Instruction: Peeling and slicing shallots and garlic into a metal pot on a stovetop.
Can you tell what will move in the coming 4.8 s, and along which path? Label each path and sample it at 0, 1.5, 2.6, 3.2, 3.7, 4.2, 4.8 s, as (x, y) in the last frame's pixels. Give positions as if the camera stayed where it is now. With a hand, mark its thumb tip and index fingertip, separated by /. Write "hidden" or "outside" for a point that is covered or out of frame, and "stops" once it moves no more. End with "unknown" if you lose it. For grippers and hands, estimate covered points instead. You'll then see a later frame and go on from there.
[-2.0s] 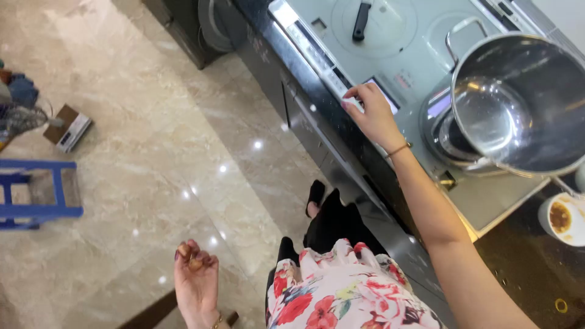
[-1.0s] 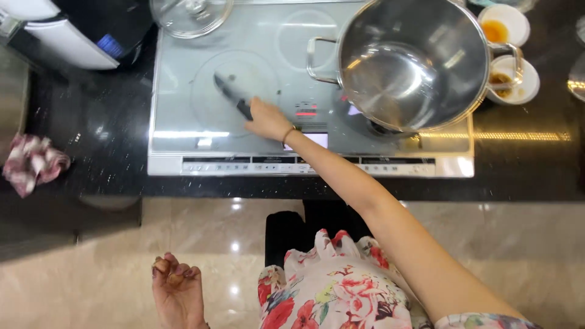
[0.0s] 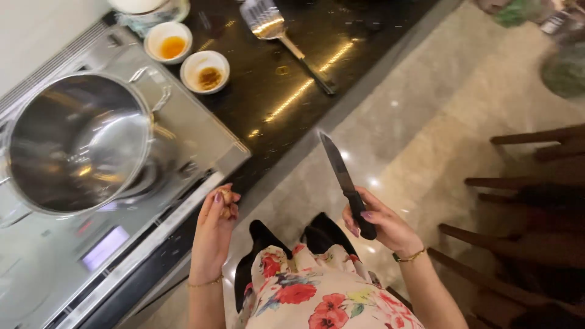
black-handled kitchen knife: (348, 187) (309, 169) (260, 181) (238, 204) (228, 205) (232, 207) (228, 216)
handful of shallots: (226, 202) (242, 183) (276, 197) (257, 221) (255, 220) (259, 219) (254, 228)
raw pork with skin: hidden (264, 49) (264, 49) (297, 136) (286, 144) (285, 138) (227, 58)
left hand: (218, 197)/(229, 187) (238, 176)/(247, 164) (262, 185)/(282, 200) (240, 213)/(267, 218) (237, 214)/(261, 216) (242, 215)/(266, 215) (236, 224)/(261, 225)
right hand: (363, 215)/(343, 192) (338, 174)/(330, 158) (322, 128)/(285, 107) (302, 124)/(273, 144) (308, 144)/(279, 150) (305, 143)/(277, 140) (231, 67)/(205, 44)

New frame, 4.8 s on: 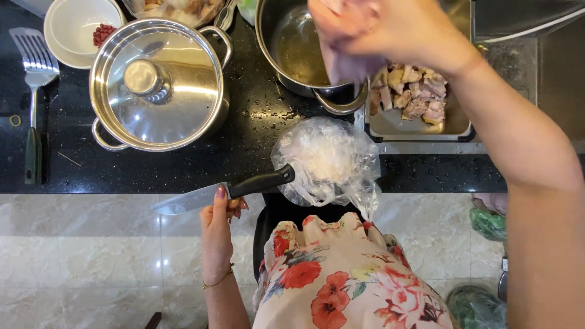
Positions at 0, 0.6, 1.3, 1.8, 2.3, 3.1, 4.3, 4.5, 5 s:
black-handled kitchen knife: (226, 192) (235, 188) (285, 153) (234, 123) (227, 119) (233, 141) (286, 162) (307, 149) (318, 170)
handful of shallots: (233, 205) (243, 202) (287, 168) (241, 146) (238, 139) (234, 163) (286, 164) (295, 165) (289, 149)
raw pork with skin: (346, 37) (321, 33) (296, 29) stops
clear plastic bag: (326, 163) (326, 163) (319, 153) (308, 147) (307, 154) (316, 154) (306, 146) stops
left hand: (219, 190)/(241, 206) (230, 188)/(251, 203) (276, 151)/(289, 164) (221, 130)/(240, 140) (217, 127)/(237, 131) (219, 142)/(236, 153) (299, 167)/(300, 174) (294, 164)/(300, 160) (289, 158)/(287, 140)

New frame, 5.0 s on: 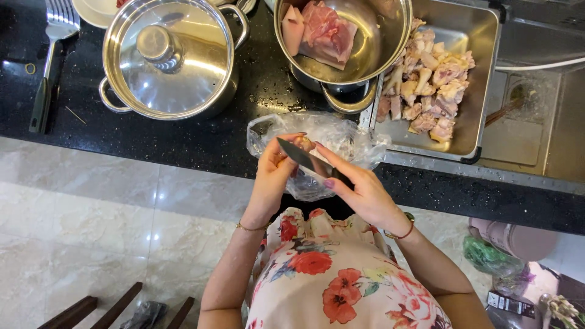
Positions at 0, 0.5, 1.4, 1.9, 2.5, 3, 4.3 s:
black-handled kitchen knife: (327, 170) (322, 169) (322, 164) (315, 159) (317, 147) (326, 146) (353, 134)
handful of shallots: (300, 146) (306, 153) (310, 155) (298, 149) (290, 155) (292, 148) (308, 126)
left hand: (298, 154)/(299, 137) (304, 163)/(305, 145) (307, 168)/(313, 153) (298, 161)/(301, 149) (304, 156)/(306, 148) (306, 153)/(310, 146) (316, 134)/(313, 118)
right hand: (326, 180)/(320, 145) (323, 184)/(318, 144) (325, 178)/(325, 156) (319, 173)/(313, 147) (323, 162)/(317, 140) (330, 162)/(324, 136) (361, 141)/(353, 118)

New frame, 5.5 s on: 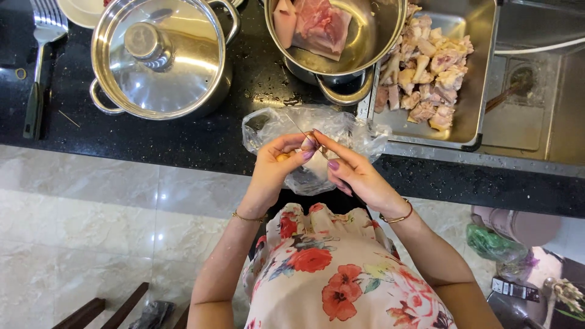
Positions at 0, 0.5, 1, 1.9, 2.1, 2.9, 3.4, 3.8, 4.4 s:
black-handled kitchen knife: (322, 151) (322, 149) (327, 151) (337, 138) (339, 136) (334, 150) (327, 148) (326, 147) (332, 145)
handful of shallots: (304, 146) (303, 146) (308, 143) (308, 138) (307, 138) (300, 146) (302, 138) (304, 136) (311, 135)
left hand: (306, 154)/(310, 137) (304, 154)/(309, 137) (304, 138)/(310, 140) (312, 141)/(317, 131) (309, 144)/(317, 132) (310, 152)/(312, 133) (305, 142)/(303, 134) (306, 138)/(304, 135) (306, 138)/(314, 124)
right hand: (330, 163)/(315, 135) (329, 158)/(316, 136) (335, 156)/(318, 138) (345, 143)/(331, 122) (347, 139)/(335, 119) (338, 152)/(324, 134) (334, 152)/(322, 128) (332, 154)/(319, 127) (338, 149)/(321, 129)

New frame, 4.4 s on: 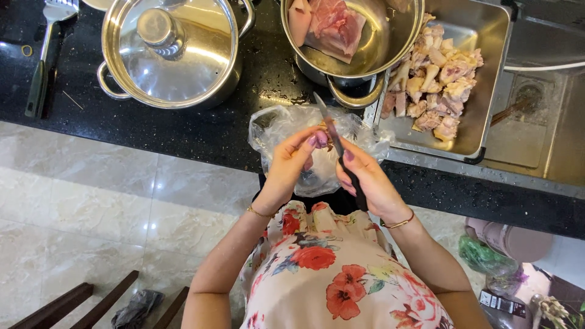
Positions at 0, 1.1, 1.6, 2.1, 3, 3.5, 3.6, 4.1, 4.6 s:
black-handled kitchen knife: (340, 150) (344, 162) (323, 148) (326, 146) (333, 146) (319, 156) (319, 156) (320, 152) (319, 149)
handful of shallots: (319, 140) (294, 143) (303, 151) (308, 145) (305, 147) (300, 145) (300, 145) (299, 147) (301, 156)
left hand: (315, 142)/(322, 130) (290, 132)/(301, 127) (294, 131)/(319, 126) (294, 131)/(319, 131) (308, 149)/(317, 138) (308, 152)/(309, 132) (307, 153)/(309, 134) (308, 151)/(307, 137) (313, 152)/(308, 148)
right hand: (347, 153)/(328, 135) (343, 170)/(339, 142) (312, 158)/(316, 140) (314, 162)/(321, 140) (324, 166)/(324, 127) (322, 170)/(317, 131) (321, 171)/(317, 132) (319, 165)/(317, 136) (321, 158)/(321, 142)

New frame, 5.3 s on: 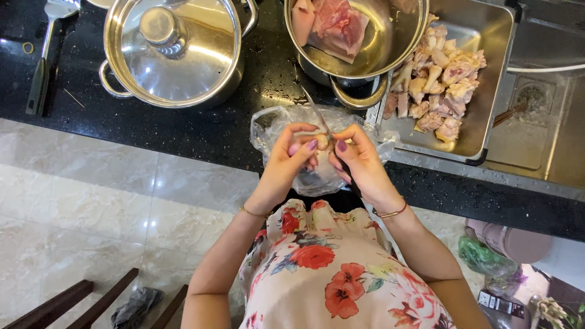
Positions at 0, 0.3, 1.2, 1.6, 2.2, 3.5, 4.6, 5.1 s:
black-handled kitchen knife: (333, 143) (329, 146) (333, 151) (326, 161) (327, 162) (323, 151) (340, 161) (327, 153)
left hand: (312, 145)/(315, 132) (324, 155)/(317, 136) (301, 142)/(309, 127) (300, 143)/(307, 128) (302, 141)/(312, 141) (310, 146)/(309, 140) (306, 141)/(315, 139) (311, 146)/(314, 147)
right hand: (341, 145)/(335, 144) (333, 149)/(331, 144) (342, 155)/(331, 133) (330, 169)/(329, 130) (327, 170)/(330, 126) (323, 161)/(321, 138) (336, 154)/(325, 142) (327, 162)/(323, 145)

